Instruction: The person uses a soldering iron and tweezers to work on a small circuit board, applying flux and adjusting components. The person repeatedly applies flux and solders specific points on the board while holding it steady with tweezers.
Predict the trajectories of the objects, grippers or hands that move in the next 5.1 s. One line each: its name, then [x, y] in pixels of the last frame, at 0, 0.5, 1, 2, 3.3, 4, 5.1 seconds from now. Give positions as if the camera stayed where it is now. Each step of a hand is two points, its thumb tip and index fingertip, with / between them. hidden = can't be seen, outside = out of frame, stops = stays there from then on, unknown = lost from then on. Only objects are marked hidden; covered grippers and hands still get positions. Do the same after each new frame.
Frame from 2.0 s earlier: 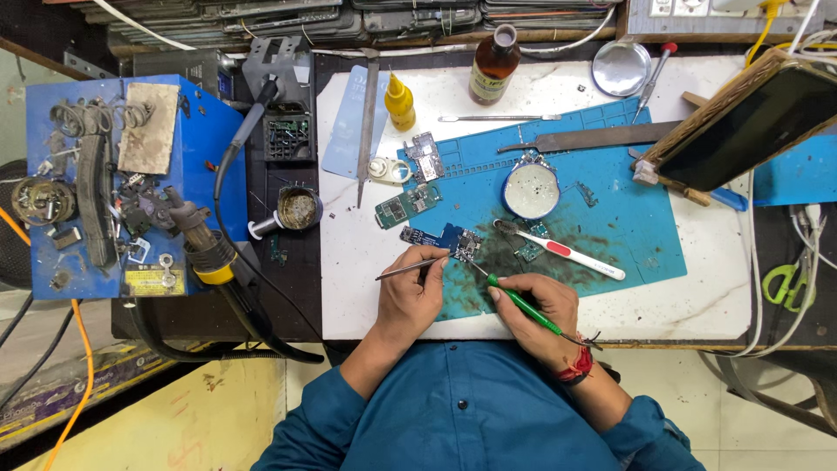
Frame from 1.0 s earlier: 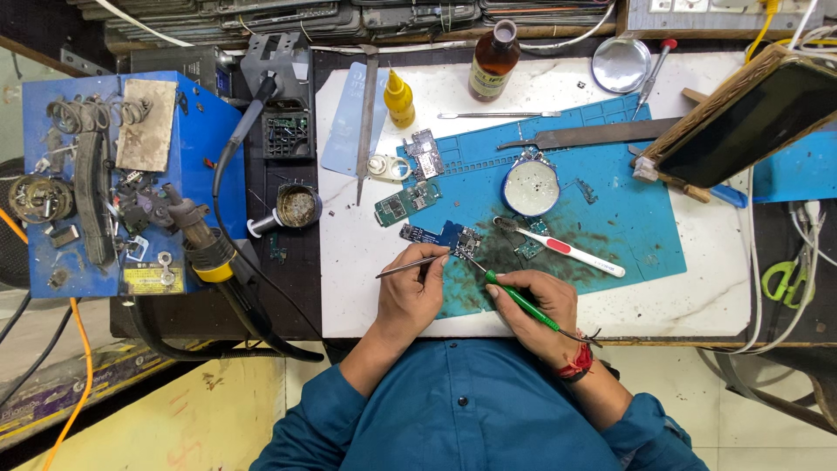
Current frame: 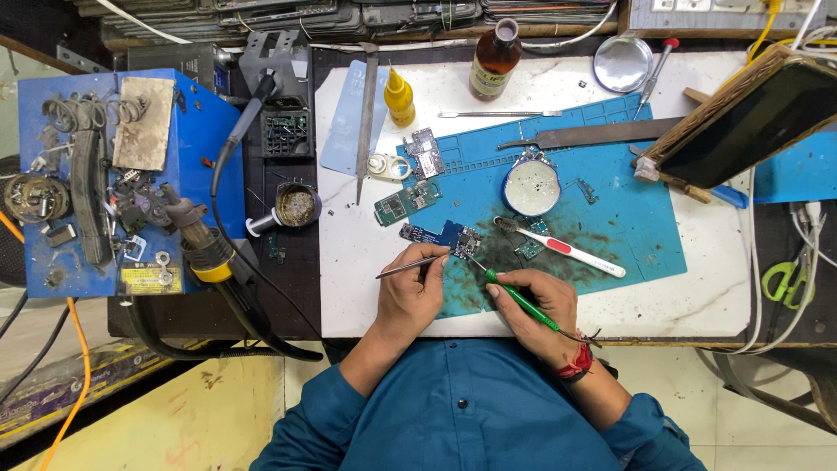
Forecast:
blue circuit board: [445, 235] [445, 235] [445, 235] [445, 235] [445, 235] [457, 264] [458, 259]
green soldering iron: [518, 298] [523, 300] [523, 299] [525, 300] [540, 300] [539, 299] [527, 305]
metal tweezers: [411, 266] [411, 266] [411, 265] [410, 266] [390, 288] [406, 277] [418, 276]
left hand: [445, 257]/[444, 250] [445, 257]/[445, 251] [446, 257]/[444, 251] [445, 258]/[445, 252] [425, 272]/[423, 259] [437, 278]/[436, 274] [452, 268]/[451, 261]
right hand: [494, 288]/[500, 277] [499, 289]/[505, 281] [499, 288]/[505, 280] [501, 288]/[507, 282] [514, 285]/[514, 270] [515, 285]/[519, 270] [503, 290]/[509, 287]

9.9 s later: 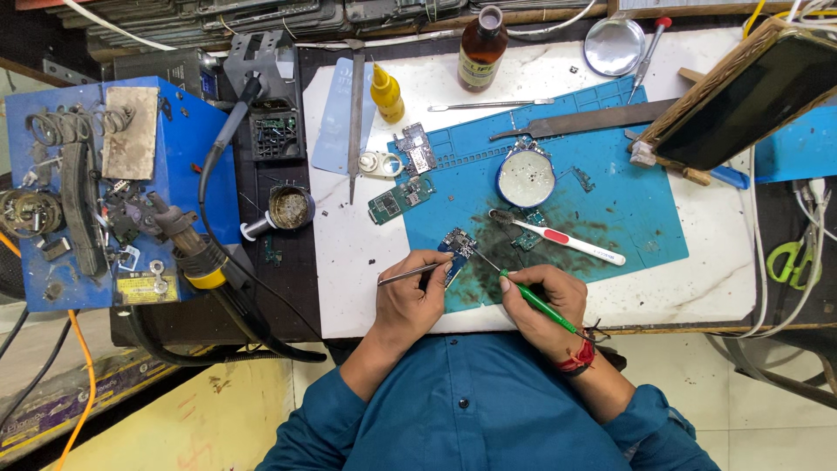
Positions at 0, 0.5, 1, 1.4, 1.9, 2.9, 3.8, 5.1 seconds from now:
green soldering iron: [530, 296] [528, 294] [527, 293] [527, 294] [529, 294] [531, 294] [538, 297] [513, 286]
metal tweezers: [413, 272] [413, 272] [413, 271] [413, 271] [412, 272] [413, 270] [410, 268] [389, 266]
left hand: [447, 264]/[446, 257] [447, 264]/[446, 257] [446, 263]/[445, 256] [446, 263]/[446, 256] [447, 263]/[445, 257] [446, 262]/[446, 255] [447, 264]/[444, 257] [427, 257]/[421, 240]
right hand: [505, 281]/[511, 276] [504, 279]/[509, 273] [503, 280]/[508, 274] [503, 279]/[508, 273] [505, 279]/[511, 274] [507, 277]/[514, 275] [510, 277]/[519, 274] [482, 273]/[495, 235]

